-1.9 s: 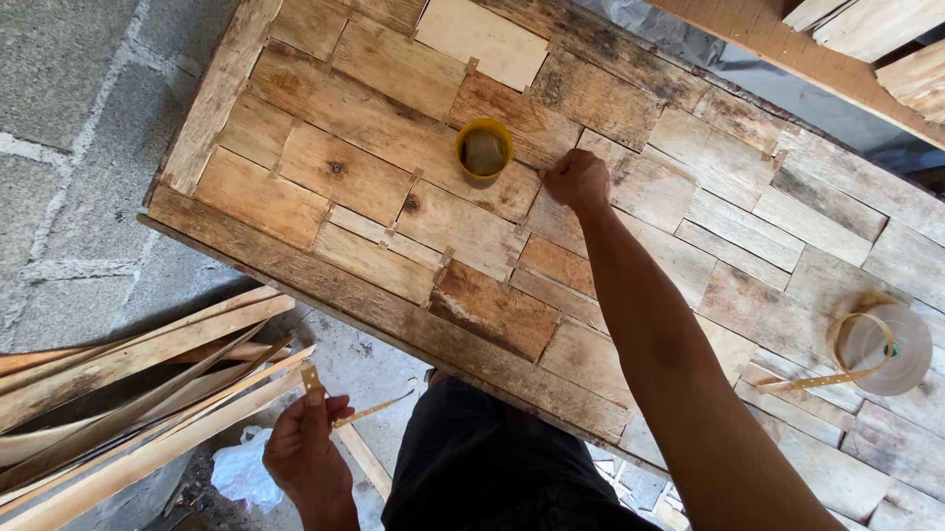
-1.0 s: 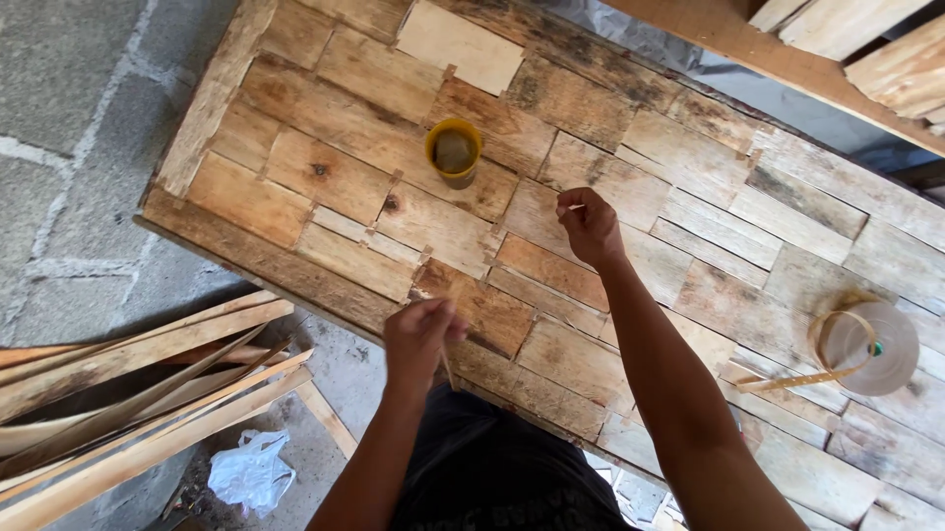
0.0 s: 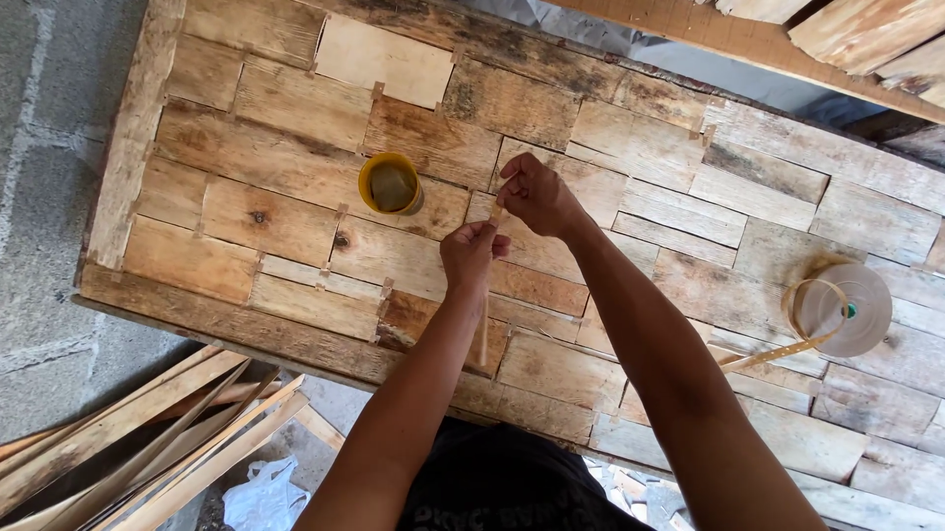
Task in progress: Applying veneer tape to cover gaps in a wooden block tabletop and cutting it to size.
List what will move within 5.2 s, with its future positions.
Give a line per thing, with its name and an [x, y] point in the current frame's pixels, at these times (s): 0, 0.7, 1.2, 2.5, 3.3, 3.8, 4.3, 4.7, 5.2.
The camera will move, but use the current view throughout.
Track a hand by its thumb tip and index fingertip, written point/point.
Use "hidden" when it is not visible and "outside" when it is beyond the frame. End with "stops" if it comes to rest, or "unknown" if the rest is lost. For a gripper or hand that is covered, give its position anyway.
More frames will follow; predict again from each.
red utility knife: hidden hidden hidden [726, 391] [726, 391] [737, 440] [741, 442] [633, 312] [527, 202]
left hand: [494, 219]/[499, 225] [490, 194]/[496, 207] [491, 196]/[497, 212] [491, 193]/[494, 216] [478, 199]/[485, 206] [480, 207]/[484, 209] [476, 205]/[480, 207] [476, 201]/[483, 202] [474, 196]/[480, 197]
right hand: [503, 197]/[506, 178] [499, 175]/[504, 159] [497, 179]/[499, 152] [489, 188]/[508, 145] [584, 223]/[595, 207] [709, 439]/[750, 436] [722, 447]/[742, 447] [625, 326]/[633, 312] [527, 220]/[532, 207]

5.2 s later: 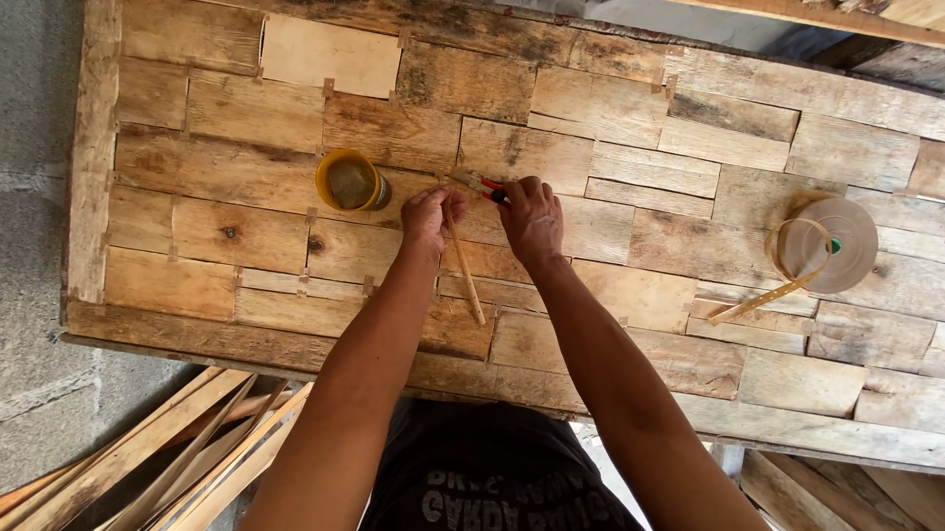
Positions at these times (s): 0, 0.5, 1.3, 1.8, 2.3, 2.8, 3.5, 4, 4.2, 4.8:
strip of tan veneer tape: [462, 261] [464, 259] [466, 259] [466, 260] [467, 261] [447, 308] [322, 452] [274, 504] [292, 457] [462, 309]
red utility knife: [492, 192] [488, 189] [489, 194] [491, 198] [492, 202] [545, 186] [572, 215] stops
left hand: [444, 187]/[450, 187] [445, 184]/[451, 184] [446, 182]/[455, 186] [446, 183]/[453, 185] [447, 184]/[454, 186] [407, 244]/[414, 241] [255, 476]/[267, 466] outside [289, 469]/[284, 462] [462, 303]/[470, 300]
right hand: [499, 206]/[502, 192] [495, 203]/[498, 191] [494, 206]/[498, 196] [491, 211]/[495, 204] [490, 212]/[496, 205] [548, 209]/[555, 193] [432, 142]/[419, 121] [461, 132]/[454, 120] [485, 151]/[480, 143] [474, 293]/[467, 286]

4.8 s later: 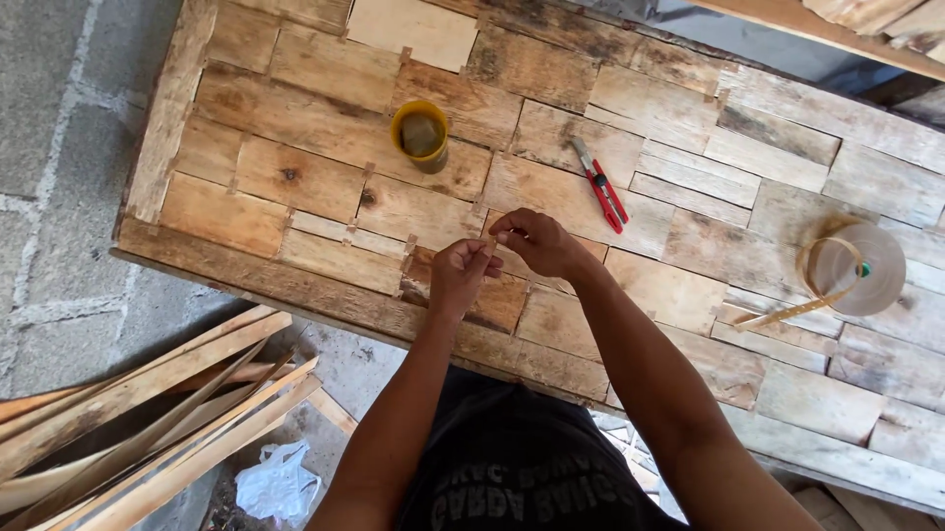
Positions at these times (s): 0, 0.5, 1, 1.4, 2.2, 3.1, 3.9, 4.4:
strip of tan veneer tape: [487, 251] [486, 265] [488, 241] [488, 221] [489, 218] [486, 240] [483, 241] [474, 253]
left hand: [488, 244]/[495, 246] [470, 225]/[476, 226] [494, 237]/[494, 238] [492, 208]/[489, 227] [489, 205]/[481, 221] [494, 210]/[488, 225] [492, 214]/[487, 225] [483, 212]/[484, 222]
right hand: [502, 234]/[496, 230] [497, 254]/[504, 254] [501, 223]/[502, 222] [493, 201]/[495, 200] [492, 197]/[497, 198] [495, 195]/[515, 175] [490, 204]/[512, 179] [570, 185]/[587, 166]

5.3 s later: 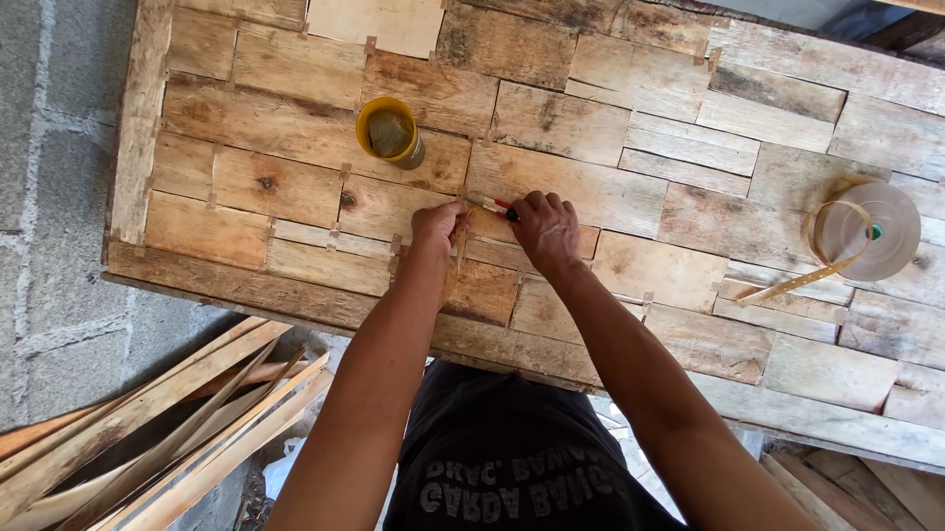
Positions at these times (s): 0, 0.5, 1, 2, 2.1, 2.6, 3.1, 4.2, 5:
strip of tan veneer tape: [461, 245] [460, 244] [462, 242] [208, 402] [229, 409] [373, 334] [497, 231] [531, 144] [507, 91]
red utility knife: [506, 211] [501, 216] [500, 220] [592, 216] stops
left hand: [464, 204]/[465, 212] [464, 203]/[465, 208] [463, 201]/[465, 206] [161, 422]/[191, 418] [186, 421]/[215, 422] [372, 338]/[368, 329] [472, 222]/[494, 233] [525, 144]/[528, 145] [505, 101]/[507, 110]
right hand: [511, 223]/[517, 210] [503, 226]/[514, 217] [502, 227]/[511, 218] [468, 190]/[458, 186] [443, 185]/[437, 182] [454, 179]/[447, 185] [511, 222]/[505, 218] [549, 126]/[547, 132] [516, 77]/[515, 76]

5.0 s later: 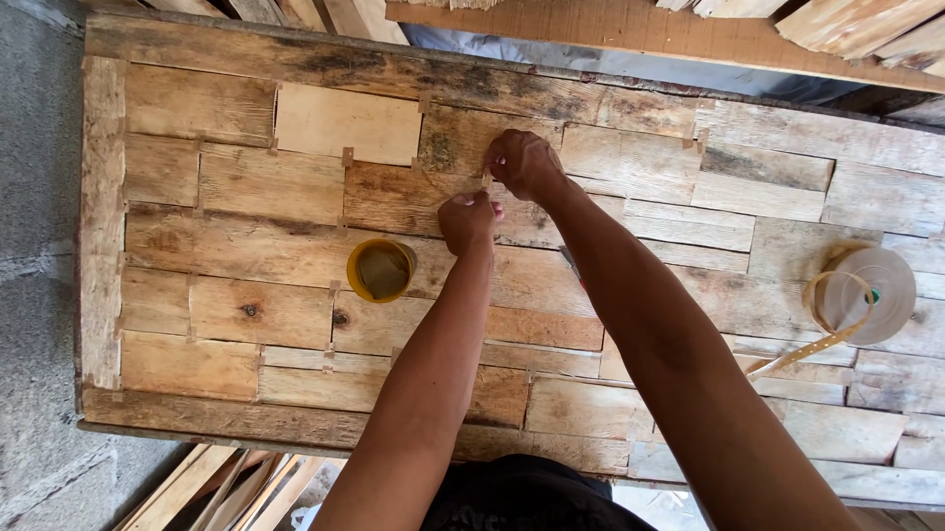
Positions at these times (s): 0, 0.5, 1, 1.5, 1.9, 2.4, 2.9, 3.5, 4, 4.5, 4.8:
strip of tan veneer tape: [486, 181] [487, 182] [490, 182] [488, 178] [491, 199] [479, 241] [486, 239] [488, 249] stops
red utility knife: [570, 263] [570, 263] [570, 263] [570, 263] [570, 263] [570, 263] [586, 296] [519, 199] stops
right hand: [494, 169]/[493, 168] [496, 166]/[494, 167] [500, 157]/[502, 147] [484, 160]/[505, 146] [480, 184]/[500, 146] [564, 243]/[581, 226] [590, 312]/[607, 300] [538, 211]/[539, 200] stops

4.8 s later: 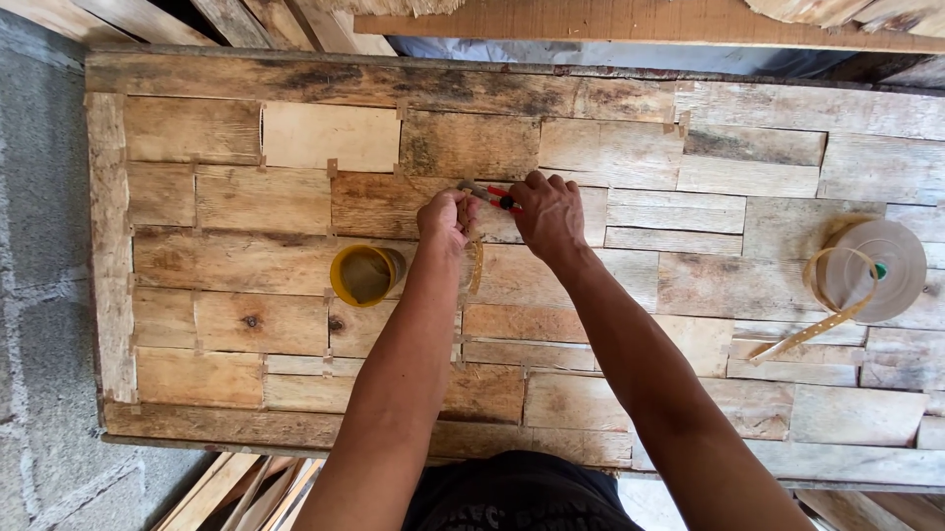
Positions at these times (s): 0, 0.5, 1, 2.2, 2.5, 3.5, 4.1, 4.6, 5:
strip of tan veneer tape: [475, 248] [478, 253] [527, 329] [524, 339] [524, 341] [537, 234] [533, 229] [533, 205] [534, 202]
red utility knife: [502, 199] [557, 316] [561, 346] stops
left hand: [460, 191]/[467, 195] [469, 238]/[478, 239] [515, 318]/[531, 314] [495, 292]/[517, 280] [541, 300]/[540, 284] [540, 204]/[541, 211] [532, 199]/[533, 207] stops
right hand: [514, 210]/[514, 197] [576, 311]/[569, 306] [581, 356]/[584, 351] [565, 420]/[566, 422] [574, 297]/[568, 298] [543, 180]/[543, 183] [537, 182]/[537, 183] [532, 185]/[534, 184] [532, 177]/[535, 158]

